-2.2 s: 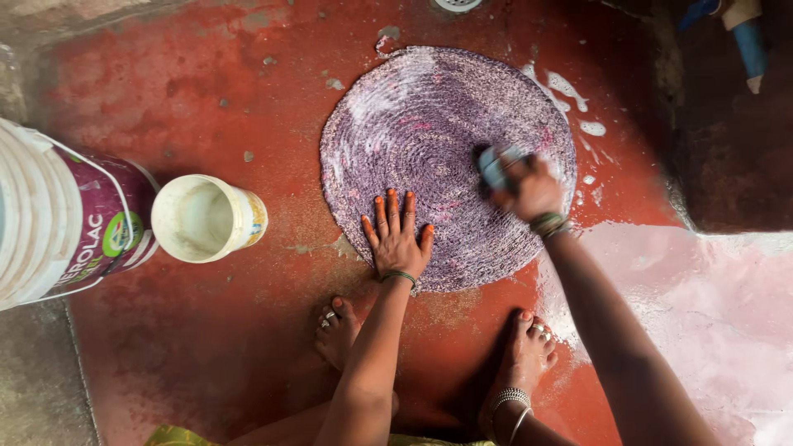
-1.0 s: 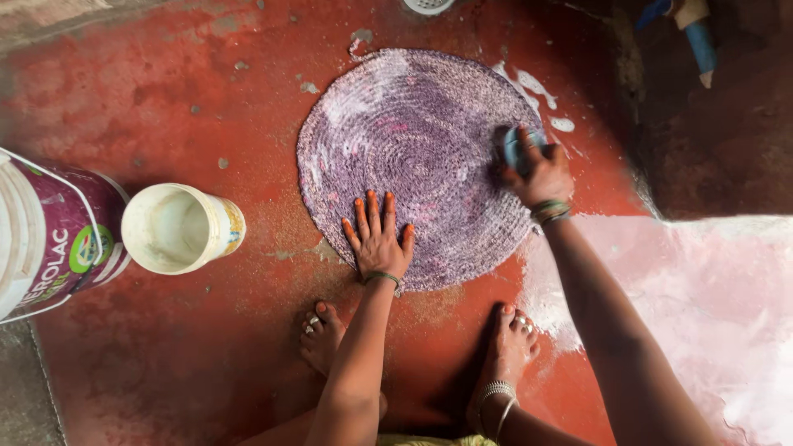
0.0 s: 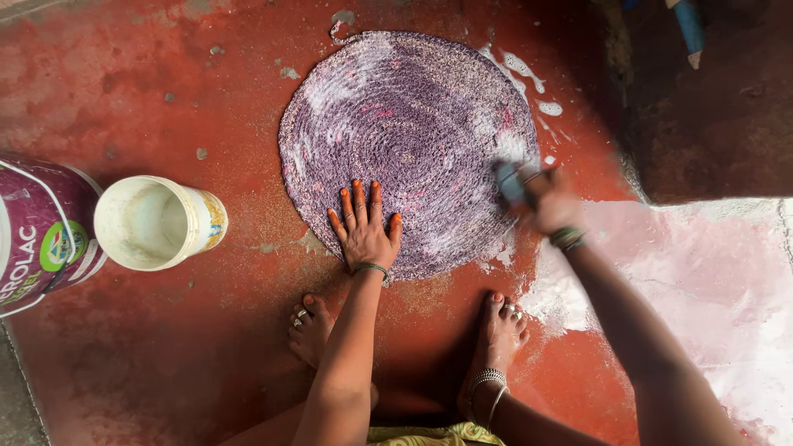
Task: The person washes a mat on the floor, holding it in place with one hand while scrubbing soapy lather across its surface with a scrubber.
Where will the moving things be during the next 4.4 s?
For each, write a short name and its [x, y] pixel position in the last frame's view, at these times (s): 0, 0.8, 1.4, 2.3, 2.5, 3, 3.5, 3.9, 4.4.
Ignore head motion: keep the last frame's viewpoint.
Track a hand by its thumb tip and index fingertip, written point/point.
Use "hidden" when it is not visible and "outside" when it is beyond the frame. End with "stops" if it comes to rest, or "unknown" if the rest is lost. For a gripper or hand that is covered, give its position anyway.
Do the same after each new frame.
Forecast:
blue oval scrub brush: [513, 181] [450, 215] [403, 221] [483, 161] [396, 226] [419, 217] [478, 191] [473, 185] [427, 185]
left hand: [396, 214]/[374, 182] [394, 214]/[374, 183] [386, 212]/[372, 184] [390, 215]/[363, 185] [377, 214]/[357, 185] [380, 213]/[358, 184] [372, 217]/[358, 184] [394, 217]/[372, 186] [391, 215]/[374, 185]
right hand: [507, 225]/[518, 190] [455, 228]/[453, 188] [409, 248]/[407, 200] [468, 181]/[485, 145] [404, 247]/[408, 204] [428, 238]/[440, 197] [473, 214]/[487, 172] [468, 215]/[488, 172] [432, 219]/[422, 181]

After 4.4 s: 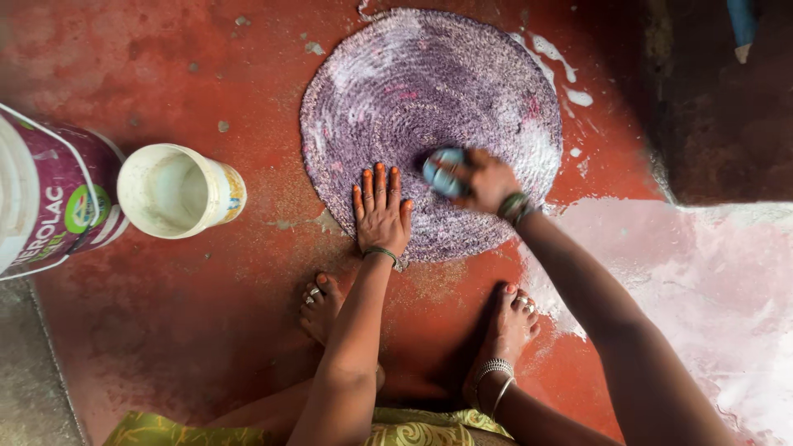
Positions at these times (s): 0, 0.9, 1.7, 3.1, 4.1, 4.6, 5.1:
round purple woven mat: [430, 135] [427, 133] [429, 135] [431, 138] [449, 131] [447, 133] [454, 134]
blue oval scrub brush: [446, 171] [438, 225] [532, 165] [546, 81] [569, 175] [470, 203] [487, 202]
left hand: [407, 199]/[392, 167] [401, 200]/[391, 167] [401, 200]/[392, 168] [401, 195]/[383, 166] [392, 108]/[365, 75] [427, 217]/[404, 184] [428, 217]/[406, 185]
right hand: [448, 206]/[440, 166] [447, 240]/[447, 203] [509, 196]/[529, 160] [542, 123]/[530, 76] [549, 201]/[568, 153] [472, 229]/[476, 190] [498, 218]/[504, 183]

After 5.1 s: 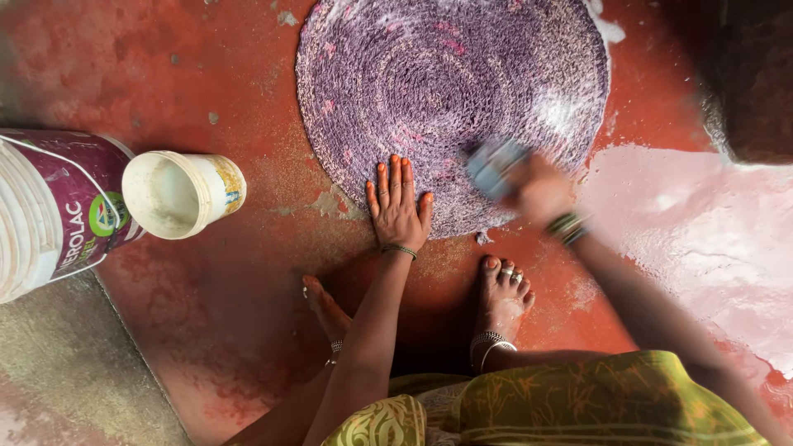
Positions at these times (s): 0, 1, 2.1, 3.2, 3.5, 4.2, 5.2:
blue oval scrub brush: [497, 167] [477, 223] [460, 184] [458, 135] [476, 104] [450, 208] [496, 186]
right hand: [510, 184]/[516, 145] [497, 252]/[487, 203] [478, 208]/[464, 165] [464, 168]/[462, 125] [478, 144]/[496, 93] [480, 220]/[488, 177] [516, 203]/[517, 167]

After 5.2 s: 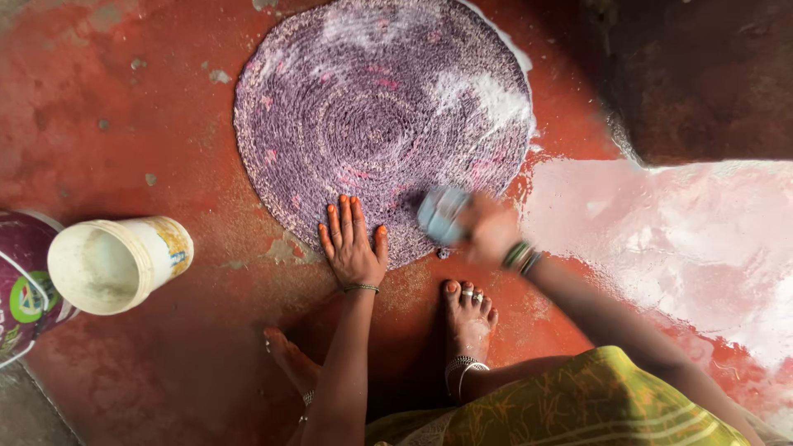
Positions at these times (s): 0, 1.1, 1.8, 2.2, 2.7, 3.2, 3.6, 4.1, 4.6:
blue oval scrub brush: [445, 214] [417, 205] [388, 188] [400, 165] [468, 111] [528, 100] [494, 116] [475, 213] [426, 226]
left hand: [379, 226]/[351, 198] [381, 227]/[351, 197] [380, 227]/[351, 199] [380, 226]/[351, 198] [379, 226]/[351, 198] [378, 224]/[350, 197] [329, 165]/[288, 151] [306, 116]/[281, 83] [406, 225]/[377, 191]
right hand: [466, 228]/[461, 195] [438, 223]/[441, 178] [409, 208]/[398, 166] [412, 200]/[418, 153] [464, 145]/[469, 106] [507, 138]/[519, 81] [482, 149]/[488, 92] [465, 246]/[468, 192] [439, 250]/[419, 212]

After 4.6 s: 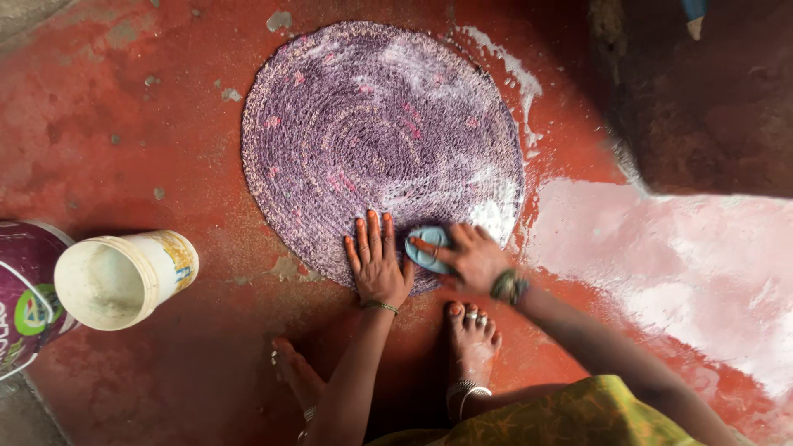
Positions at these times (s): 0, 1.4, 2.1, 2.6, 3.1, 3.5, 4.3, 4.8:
blue oval scrub brush: [430, 249] [443, 114] [413, 242] [436, 234] [464, 204] [517, 143] [451, 267] [459, 262]
left hand: [410, 248]/[382, 214] [407, 245]/[364, 217] stops
right hand: [442, 273]/[424, 235] [431, 162]/[432, 117] [423, 277]/[403, 237] [446, 263]/[443, 222] [481, 237]/[485, 196] [503, 179]/[509, 128] [457, 289]/[436, 260] [482, 281]/[460, 249]

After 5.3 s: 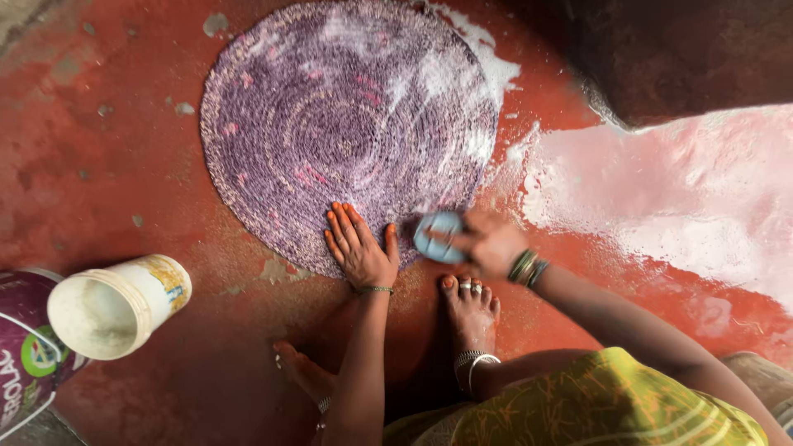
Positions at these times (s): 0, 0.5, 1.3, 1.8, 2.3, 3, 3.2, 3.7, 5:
blue oval scrub brush: [442, 237] [442, 206] [456, 125] [444, 127] [403, 166] [394, 102] [459, 70] [481, 163] [400, 211]
left hand: [389, 227]/[343, 206] [388, 225]/[343, 206] [389, 228]/[344, 208] [389, 227]/[345, 207] [389, 226]/[344, 206] [387, 225]/[344, 204] [370, 214]/[321, 205] [276, 154]/[247, 127] [405, 236]/[365, 213]
right hand: [458, 267]/[435, 233] [455, 239]/[438, 202] [458, 155]/[444, 115] [455, 163]/[454, 121] [416, 199]/[388, 160] [399, 142]/[376, 93] [454, 110]/[449, 50] [472, 200]/[474, 144] [418, 240]/[388, 209]

